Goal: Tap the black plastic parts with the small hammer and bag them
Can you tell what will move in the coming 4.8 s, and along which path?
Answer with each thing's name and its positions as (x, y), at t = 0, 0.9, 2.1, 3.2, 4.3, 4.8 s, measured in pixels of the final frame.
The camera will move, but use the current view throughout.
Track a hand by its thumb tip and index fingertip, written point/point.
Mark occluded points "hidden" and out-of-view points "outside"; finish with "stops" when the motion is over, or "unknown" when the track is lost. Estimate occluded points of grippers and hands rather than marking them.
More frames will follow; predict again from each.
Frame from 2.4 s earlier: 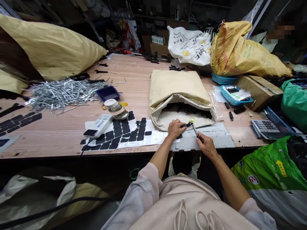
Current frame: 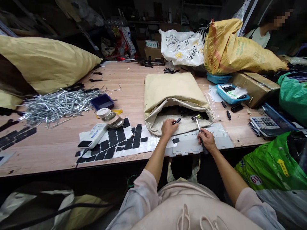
small hammer: (200, 130) (191, 136) (198, 132) (197, 131) (194, 135) (192, 134)
black plastic part: (177, 121) (179, 129) (186, 147) hidden hidden hidden
left hand: (177, 124)/(176, 122) (182, 131)/(182, 128) (187, 149)/(187, 145) (180, 110)/(179, 112) (181, 130)/(182, 127) (181, 130)/(183, 127)
right hand: (199, 132)/(197, 129) (193, 142)/(191, 135) (196, 133)/(195, 130) (195, 133)/(193, 129) (194, 142)/(194, 136) (193, 141)/(192, 135)

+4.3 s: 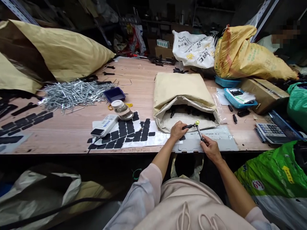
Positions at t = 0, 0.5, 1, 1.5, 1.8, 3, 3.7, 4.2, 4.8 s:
small hammer: (200, 134) (199, 133) (197, 132) (200, 130) (200, 131) (201, 129) (202, 130) (197, 132) (207, 131)
black plastic part: (187, 127) (187, 127) (187, 127) (188, 132) (190, 161) hidden hidden hidden hidden
black plastic part: hidden hidden hidden hidden hidden (187, 125) (189, 125) (187, 126) (192, 145)
left hand: (187, 128)/(188, 126) (188, 129)/(189, 126) (188, 129)/(189, 126) (189, 135)/(189, 132) (189, 166)/(191, 161) (187, 126)/(187, 125) (189, 127)/(189, 125) (190, 126)/(189, 125) (193, 146)/(193, 143)
right hand: (200, 141)/(199, 135) (199, 139)/(198, 134) (198, 138)/(196, 132) (199, 132)/(198, 128) (199, 132)/(197, 128) (200, 131)/(198, 128) (201, 137)/(200, 130) (198, 139)/(197, 132) (207, 132)/(205, 130)

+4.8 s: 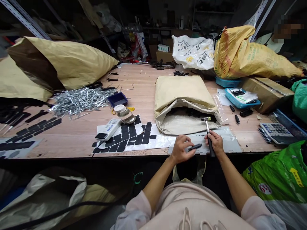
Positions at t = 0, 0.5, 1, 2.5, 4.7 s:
small hammer: (208, 133) (207, 134) (207, 133) (201, 134) (209, 132)
left hand: (195, 149)/(194, 146) (191, 138)/(190, 134) unknown
right hand: (208, 134)/(207, 132) (206, 135)/(205, 132) (207, 134)/(204, 131) (201, 143)/(200, 135) (208, 134)/(206, 130)

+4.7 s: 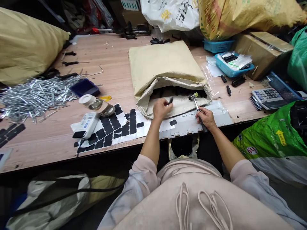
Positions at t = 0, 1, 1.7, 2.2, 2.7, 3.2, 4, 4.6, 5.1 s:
small hammer: (198, 110) (190, 115) (196, 114) (196, 115) (195, 115) (195, 113) (189, 114) (192, 113) (195, 113)
right hand: (197, 112)/(195, 109) (192, 121)/(190, 114) (195, 117)/(193, 113) (194, 117)/(193, 113) (194, 116)/(193, 113) (194, 117)/(192, 113) (190, 120)/(188, 114) (191, 117)/(190, 113) (194, 114)/(192, 111)

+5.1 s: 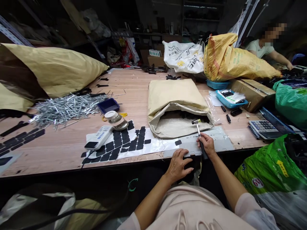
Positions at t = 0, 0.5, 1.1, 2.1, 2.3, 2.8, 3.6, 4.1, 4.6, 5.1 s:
small hammer: (200, 135) (199, 136) (198, 135) (193, 132) (193, 131) (197, 133) (197, 133) (197, 134) (197, 134) (192, 135)
left hand: (192, 167)/(193, 160) (187, 114)/(184, 113) (182, 131)/(181, 128) (183, 130)/(184, 127) (183, 130)/(184, 127) (183, 130)/(183, 128) (185, 116)/(185, 117) (183, 117)/(182, 117) (183, 130)/(183, 127) (184, 130)/(184, 127)
right hand: (199, 136)/(197, 133) (198, 137)/(196, 134) (197, 137)/(196, 134) (193, 139)/(192, 133) (193, 138)/(192, 132) (197, 135)/(195, 132) (197, 135)/(196, 132) (197, 134)/(195, 132) (196, 136)/(195, 132) (193, 141)/(191, 135)

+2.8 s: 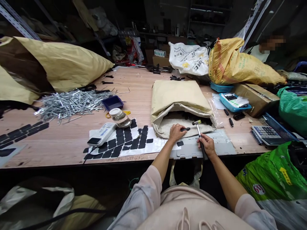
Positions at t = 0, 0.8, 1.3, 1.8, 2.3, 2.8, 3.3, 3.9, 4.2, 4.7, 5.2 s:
black plastic part: hidden hidden hidden (184, 130) (184, 130) (184, 130) (190, 162) hidden hidden hidden hidden
left hand: (186, 131)/(186, 129) (188, 118)/(188, 119) (186, 118)/(185, 118) (185, 132)/(186, 129) (186, 131)/(186, 129) (186, 132)/(187, 129) (190, 163)/(190, 159) (187, 138)/(186, 134) (184, 119)/(182, 117) (185, 133)/(185, 131) (186, 133)/(186, 130)
right hand: (199, 138)/(198, 134) (200, 137)/(198, 134) (200, 137)/(198, 134) (199, 138)/(197, 134) (195, 143)/(194, 137) (194, 143)/(193, 137) (200, 138)/(198, 135) (198, 138)/(196, 135) (198, 137)/(197, 134) (199, 138)/(197, 135) (196, 144)/(194, 136)

